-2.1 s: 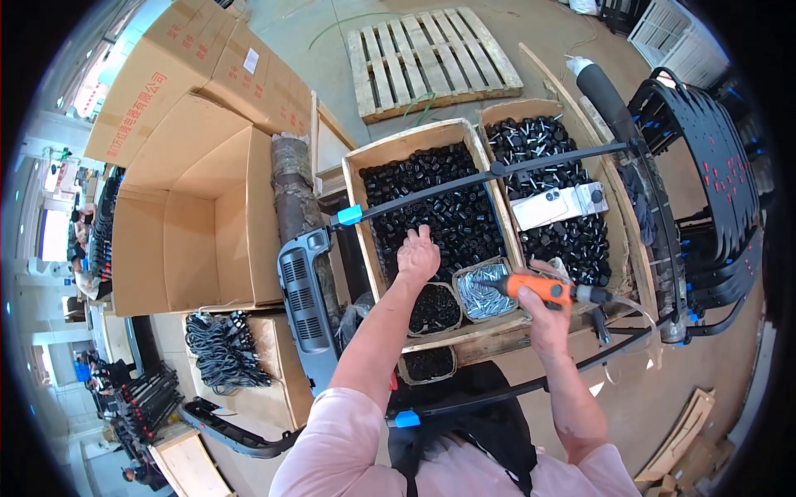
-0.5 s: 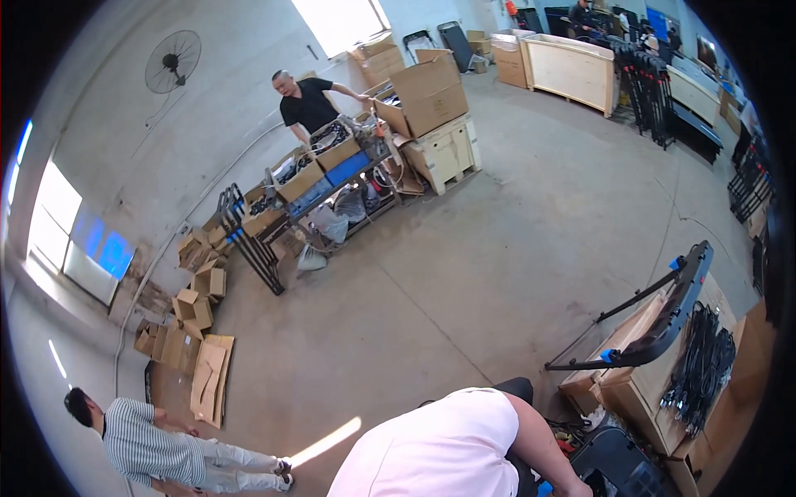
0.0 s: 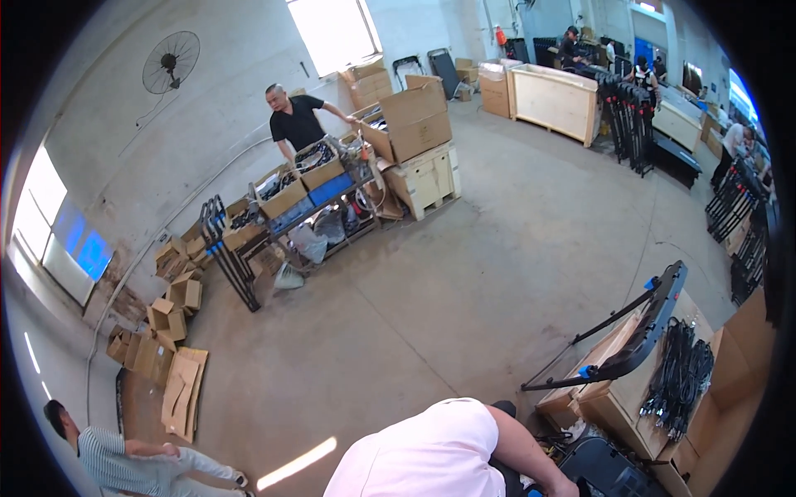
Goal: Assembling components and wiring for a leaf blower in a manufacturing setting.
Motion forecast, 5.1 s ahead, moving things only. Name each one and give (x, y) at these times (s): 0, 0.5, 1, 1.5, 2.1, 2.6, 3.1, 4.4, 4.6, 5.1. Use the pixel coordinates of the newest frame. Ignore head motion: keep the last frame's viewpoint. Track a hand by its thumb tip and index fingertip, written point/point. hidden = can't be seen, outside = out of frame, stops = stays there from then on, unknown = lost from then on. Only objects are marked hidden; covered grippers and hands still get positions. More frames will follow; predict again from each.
small black plastic clip: hidden hidden hidden hidden outside (608, 458) (605, 462) hidden hidden hidden
small black plastic clip: hidden hidden hidden hidden hidden hidden hidden (626, 495) (643, 492) (642, 492)
left hand: outside outside outside outside outside (581, 459)/(574, 470) (589, 453)/(584, 460) (612, 480)/(598, 493) (603, 480)/(586, 492) (593, 476)/(580, 486)
right hand: outside outside outside outside outside (604, 460)/(613, 459) (602, 465)/(612, 464) (622, 493)/(628, 494) (639, 494)/(645, 495) (639, 492)/(644, 494)

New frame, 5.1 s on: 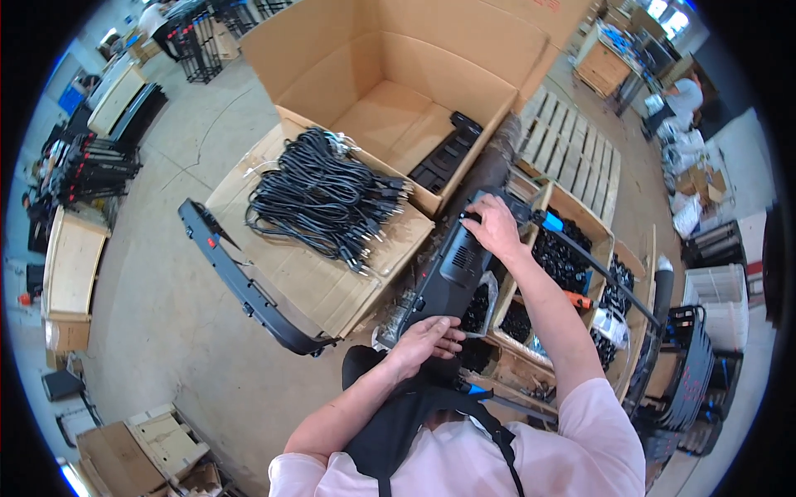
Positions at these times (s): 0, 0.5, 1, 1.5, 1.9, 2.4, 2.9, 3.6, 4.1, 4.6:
orange pneumatic screwdriver: (578, 301) (578, 301) (578, 301) (578, 301) (578, 301) (570, 298) (569, 284) (562, 297) (542, 266) (519, 207)
handful of small black screws: hidden hidden hidden hidden (516, 313) (512, 326) (500, 311) (481, 288) (477, 273) hidden
left hand: (445, 321)/(457, 325) (468, 336)/(475, 340) (501, 329)/(504, 336) (505, 311)/(509, 317) (504, 298)/(513, 306) (518, 313)/(523, 319) (501, 313)/(503, 319) (476, 264)/(488, 268) (471, 250)/(485, 253) (487, 271)/(497, 274)
right hand: (470, 223)/(473, 211) (514, 319)/(513, 311) (500, 312)/(499, 305) (501, 316)/(503, 313) (519, 319)/(517, 312) (563, 304)/(565, 302) (545, 277)/(555, 275) (536, 296)/(551, 272) (523, 268)/(539, 246) (502, 211)/(515, 192)

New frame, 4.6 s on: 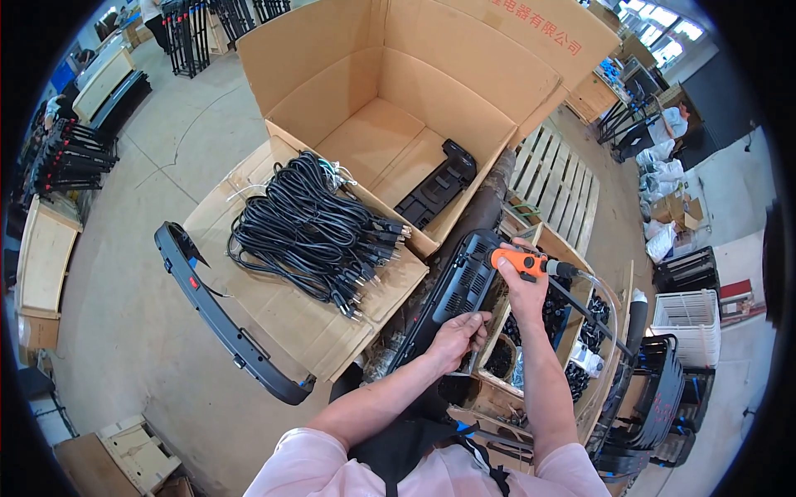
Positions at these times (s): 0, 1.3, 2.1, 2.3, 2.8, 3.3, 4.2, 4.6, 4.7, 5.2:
orange pneumatic screwdriver: (521, 262) (527, 263) (529, 290) (528, 290) (517, 279) (501, 259) (511, 359) (492, 368) (487, 366) (469, 359)
handful of small black screws: hidden (460, 305) (460, 297) (459, 298) (472, 315) (460, 328) (435, 353) (431, 365) (431, 372) hidden
left hand: (478, 315)/(488, 318) (456, 283)/(465, 287) (454, 277)/(463, 278) (453, 277)/(462, 277) (466, 298)/(479, 300) (471, 330)/(482, 331) (431, 330)/(446, 331) (424, 344)/(444, 345) (425, 353)/(443, 355) (425, 369)/(436, 377)
right hand: (502, 262)/(515, 242) (504, 265)/(517, 241) (510, 292)/(522, 266) (510, 292)/(522, 267) (497, 279)/(512, 255) (480, 264)/(490, 247) (492, 360)/(507, 330) (473, 369)/(488, 338) (467, 365)/(481, 336) (451, 358)/(463, 330)

